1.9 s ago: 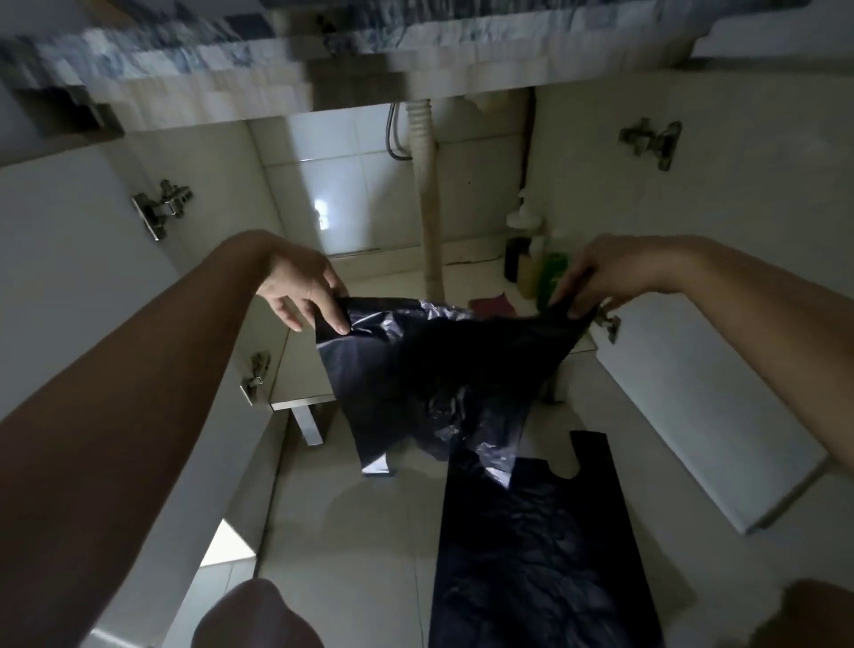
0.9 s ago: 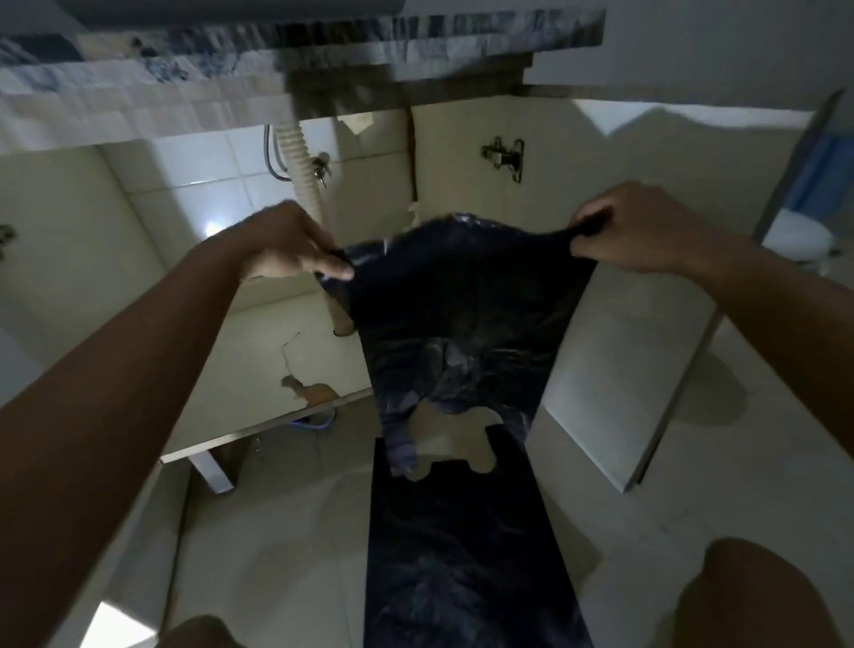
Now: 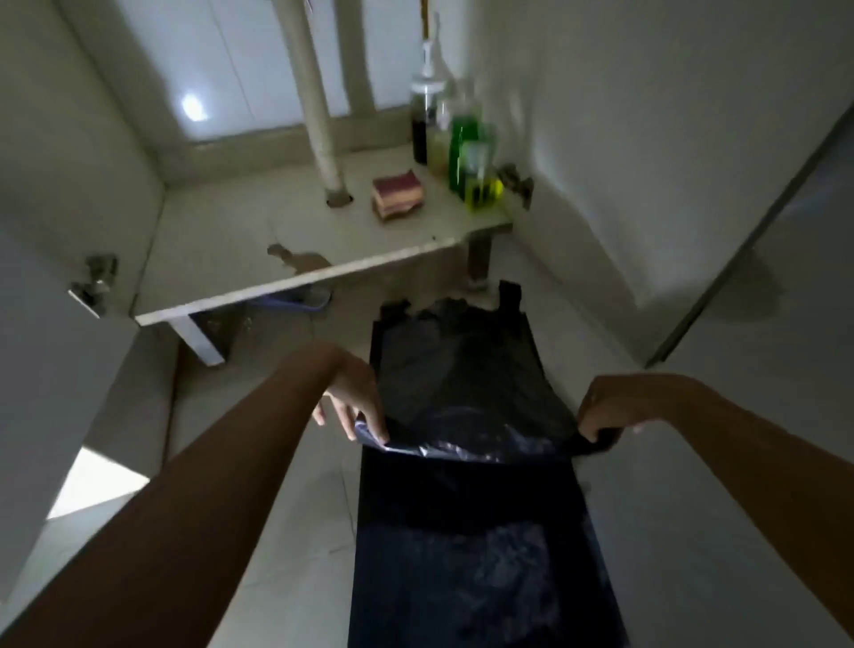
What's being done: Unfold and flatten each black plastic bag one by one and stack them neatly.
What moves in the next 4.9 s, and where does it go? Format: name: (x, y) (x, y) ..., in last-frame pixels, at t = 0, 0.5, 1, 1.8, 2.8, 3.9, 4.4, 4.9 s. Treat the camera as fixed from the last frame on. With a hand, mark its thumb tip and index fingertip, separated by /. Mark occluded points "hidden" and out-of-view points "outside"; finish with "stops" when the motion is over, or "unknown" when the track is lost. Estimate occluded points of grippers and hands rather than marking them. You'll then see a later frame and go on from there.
black plastic bag: (464, 387) (461, 457) (470, 491) (462, 484) stops
stack of black plastic bags: (480, 541) (480, 541) (480, 541) (480, 541) (480, 541) (480, 541) (463, 498) (466, 500)
left hand: (380, 446)/(379, 436) (373, 552)/(368, 536) (397, 529)/(383, 512) (418, 429)/(396, 397) (433, 449)/(411, 413) (459, 579)/(443, 509) outside/(454, 567) outside/(452, 572)
right hand: (591, 446)/(605, 436) (584, 549)/(583, 543) (556, 521)/(552, 533) (500, 437)/(512, 404) (489, 461)/(497, 422) (508, 594)/(493, 521) (514, 584)/(495, 547) (525, 602)/(501, 567)

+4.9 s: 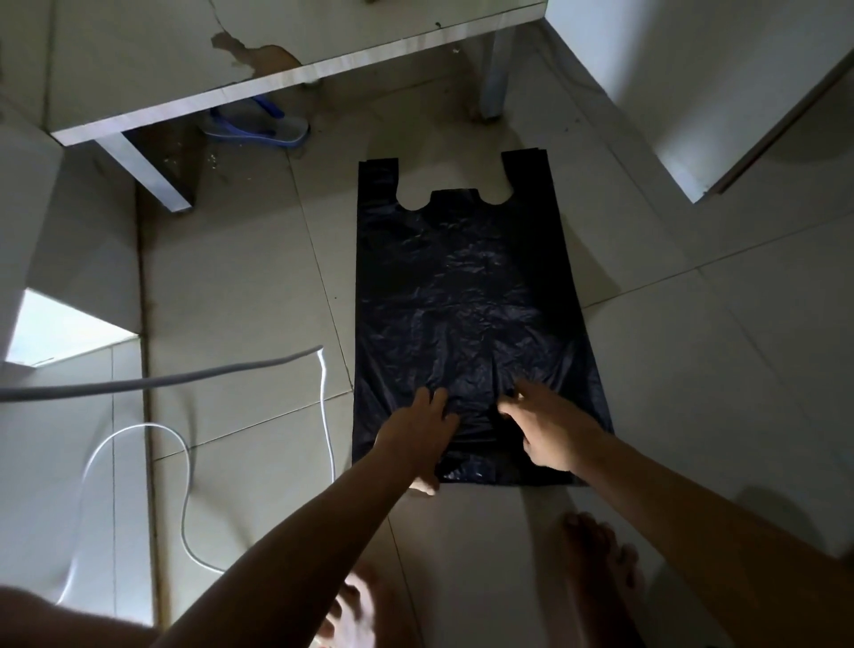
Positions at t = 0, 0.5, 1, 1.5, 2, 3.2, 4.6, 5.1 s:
black plastic bag: (470, 334) (470, 330) (470, 332) (470, 329) (466, 314) (466, 346) hidden hidden
stack of black plastic bags: (472, 342) (472, 338) (471, 339) (472, 334) (467, 322) (474, 374) (458, 283) (455, 281)
left hand: (438, 482)/(451, 413) (440, 473)/(445, 405) (437, 438)/(442, 401) (445, 429)/(439, 403) (456, 390)/(434, 355) (433, 411)/(421, 393) (367, 183)/(374, 174) (431, 281)/(413, 251)
right hand: (521, 438)/(500, 409) (507, 439)/(492, 411) (523, 473)/(492, 410) (524, 434)/(522, 423) (518, 395)/(521, 367) (521, 414)/(532, 390) (536, 191)/(527, 177) (503, 285)/(511, 259)

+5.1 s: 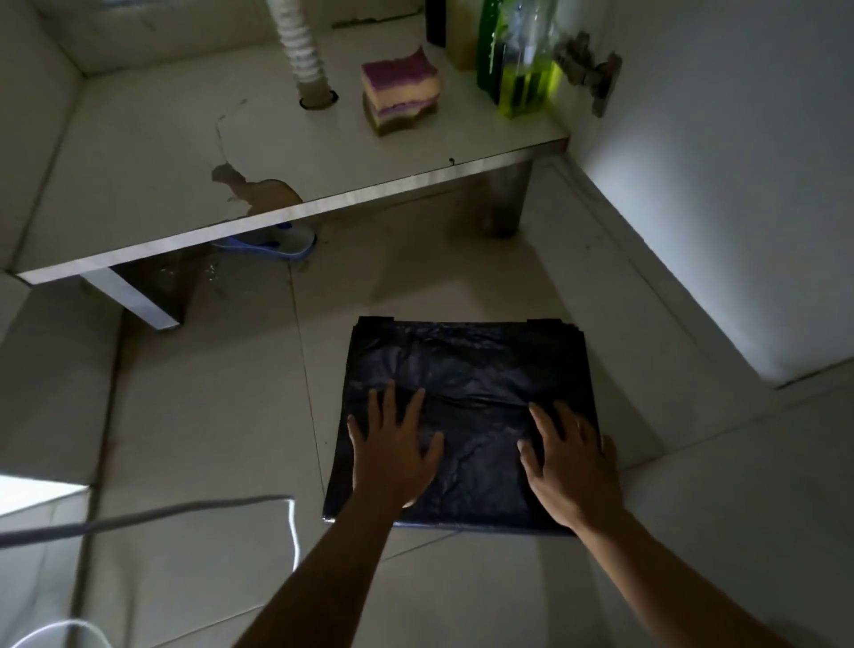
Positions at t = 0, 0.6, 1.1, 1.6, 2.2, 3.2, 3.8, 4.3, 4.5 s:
stack of black plastic bags: (467, 417) (469, 416) (470, 416) (442, 415) (395, 403) (383, 446) (397, 423) (391, 439) (383, 421)
left hand: (439, 431)/(419, 390) (469, 457)/(445, 411) (482, 456)/(461, 411) (470, 454)/(455, 411) (437, 492)/(430, 440) (355, 532)/(351, 528) (367, 435)/(356, 440) (366, 462)/(367, 453) (360, 437)/(362, 429)
right hand: (525, 441)/(534, 404) (560, 471)/(625, 482) (562, 478)/(565, 463) (527, 453)/(513, 418) (355, 419)/(364, 405) (414, 430)/(447, 392) (454, 425)/(459, 433) (444, 487)/(445, 486) (424, 455)/(455, 393)

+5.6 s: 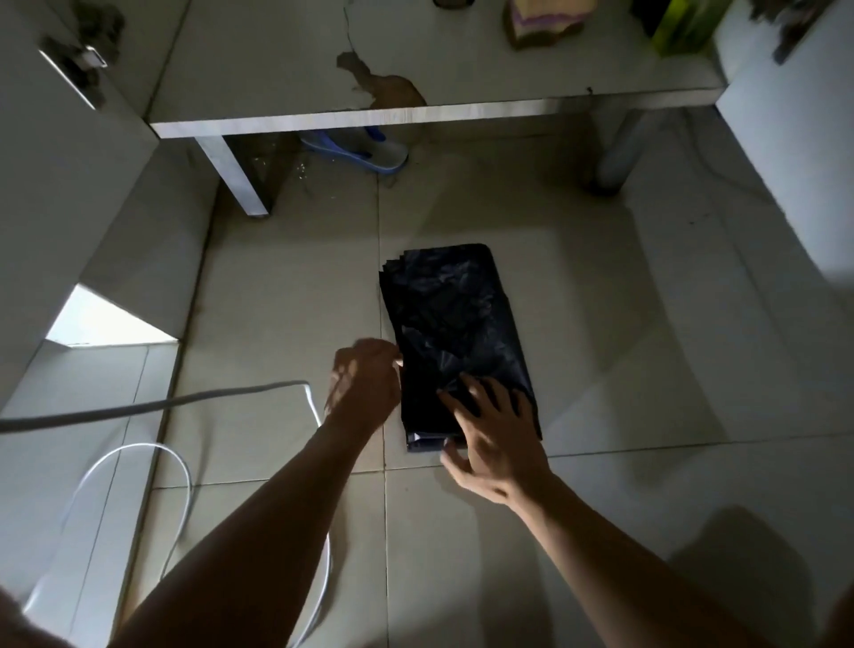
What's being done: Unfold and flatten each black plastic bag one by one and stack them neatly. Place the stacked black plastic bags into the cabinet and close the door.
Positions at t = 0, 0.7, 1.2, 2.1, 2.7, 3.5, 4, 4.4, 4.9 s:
stack of black plastic bags: (456, 345) (452, 341) (455, 354) outside outside outside stops
left hand: (385, 365)/(399, 357) (421, 328)/(392, 275) (429, 374)/(376, 344) outside outside outside unknown
right hand: (443, 442)/(444, 393) (468, 403)/(487, 350) (485, 379)/(487, 376) outside outside (389, 41)/outside outside unknown

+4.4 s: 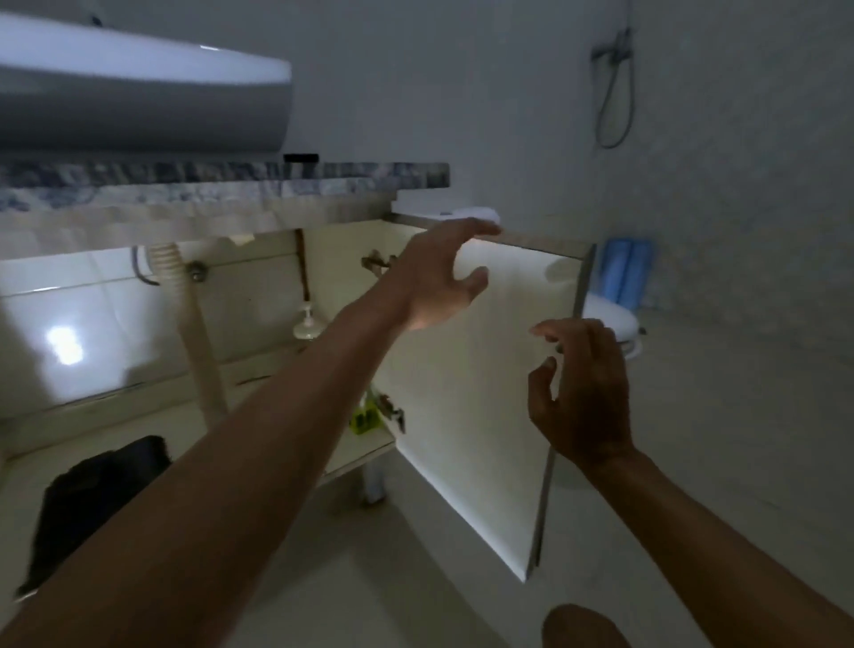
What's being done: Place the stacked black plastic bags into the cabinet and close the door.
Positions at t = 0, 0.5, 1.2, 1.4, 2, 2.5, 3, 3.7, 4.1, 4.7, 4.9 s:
light wood cabinet door: (483, 381) (476, 392) (321, 368) (309, 357) (309, 345) (303, 357) stops
left hand: (488, 267)/(497, 225) (565, 276)/(557, 248) (177, 321)/(195, 249) (157, 346)/(149, 265) (169, 336)/(143, 275) (34, 394)/outside unknown
right hand: (542, 360)/(545, 328) (534, 364)/(536, 363) (239, 437)/(236, 355) (231, 427)/(212, 348) (223, 416)/(210, 347) (114, 494)/(74, 449) unknown

